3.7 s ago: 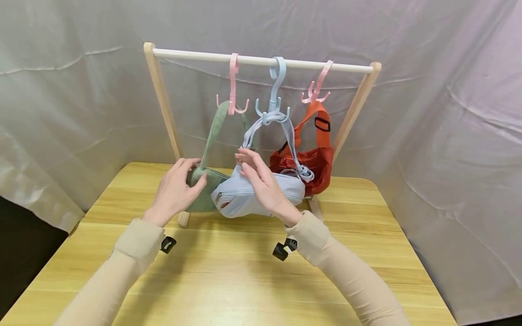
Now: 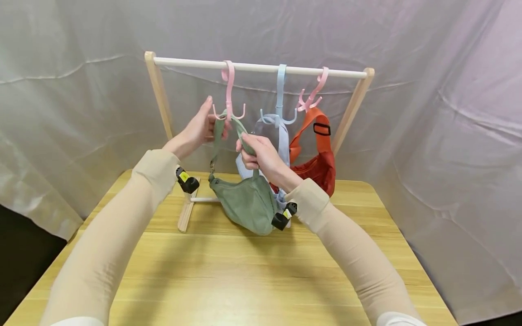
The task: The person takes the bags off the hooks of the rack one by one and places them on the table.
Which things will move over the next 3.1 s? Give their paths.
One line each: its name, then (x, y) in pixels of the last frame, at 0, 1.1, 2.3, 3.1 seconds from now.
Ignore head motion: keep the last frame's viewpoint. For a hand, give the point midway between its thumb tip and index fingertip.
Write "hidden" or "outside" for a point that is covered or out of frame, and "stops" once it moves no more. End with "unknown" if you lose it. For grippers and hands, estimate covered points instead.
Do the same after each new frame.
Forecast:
green shoulder bag: (247, 203) (238, 200) (231, 192) (228, 189)
left hand: (221, 113) (219, 110) (218, 110) (211, 109)
right hand: (242, 142) (237, 114) (231, 110) (232, 114)

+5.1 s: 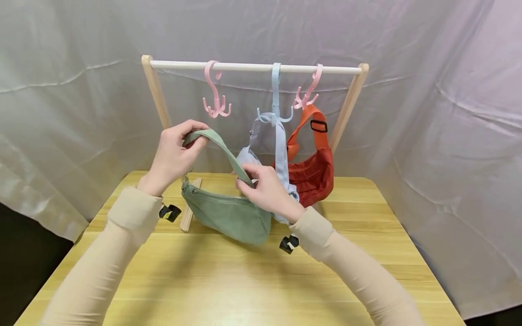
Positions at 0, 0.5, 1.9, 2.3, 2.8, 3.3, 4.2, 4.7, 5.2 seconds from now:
green shoulder bag: (229, 215) (220, 220) (217, 224) (217, 220) (213, 216) (211, 215) (207, 224) (202, 225) (196, 223)
left hand: (209, 135) (204, 145) (187, 192) (190, 211) (186, 214) (169, 187) (174, 199) (169, 196) (159, 196)
right hand: (236, 180) (238, 202) (238, 205) (236, 201) (236, 201) (239, 204) (240, 203) (242, 197) (238, 198)

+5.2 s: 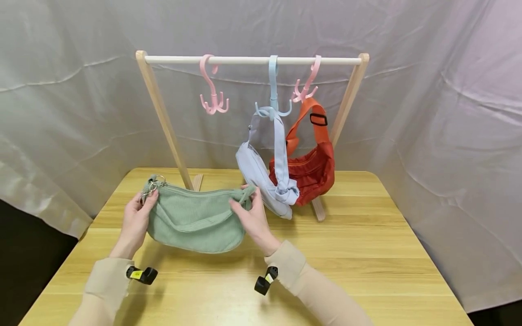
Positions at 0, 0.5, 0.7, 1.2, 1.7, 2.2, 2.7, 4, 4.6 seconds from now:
green shoulder bag: (196, 219) (190, 229) (186, 232) (177, 241) (171, 252) (168, 254) (169, 256) (159, 254) (159, 254)
left hand: (159, 193) (156, 199) (152, 200) (146, 212) (143, 224) (140, 228) (137, 232) (131, 234) (128, 216)
right hand: (237, 194) (229, 211) (226, 214) (218, 222) (210, 235) (208, 239) (218, 243) (210, 250) (211, 244)

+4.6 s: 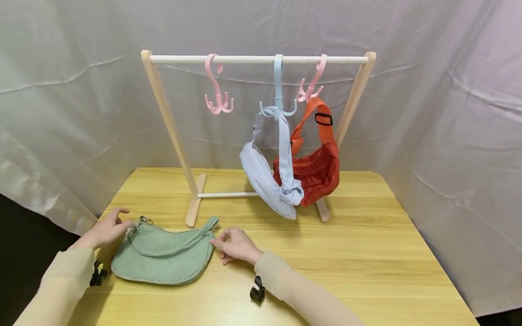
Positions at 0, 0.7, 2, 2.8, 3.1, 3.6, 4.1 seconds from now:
light blue waist bag: (268, 182) (268, 182) (268, 182) (269, 186) (267, 189) (267, 194) (267, 193)
left hand: (132, 216) (167, 178) (247, 149) (260, 153) (256, 156) (250, 160) (248, 163)
right hand: (215, 245) (227, 211) (287, 157) (285, 151) (283, 150) (283, 146) (285, 127)

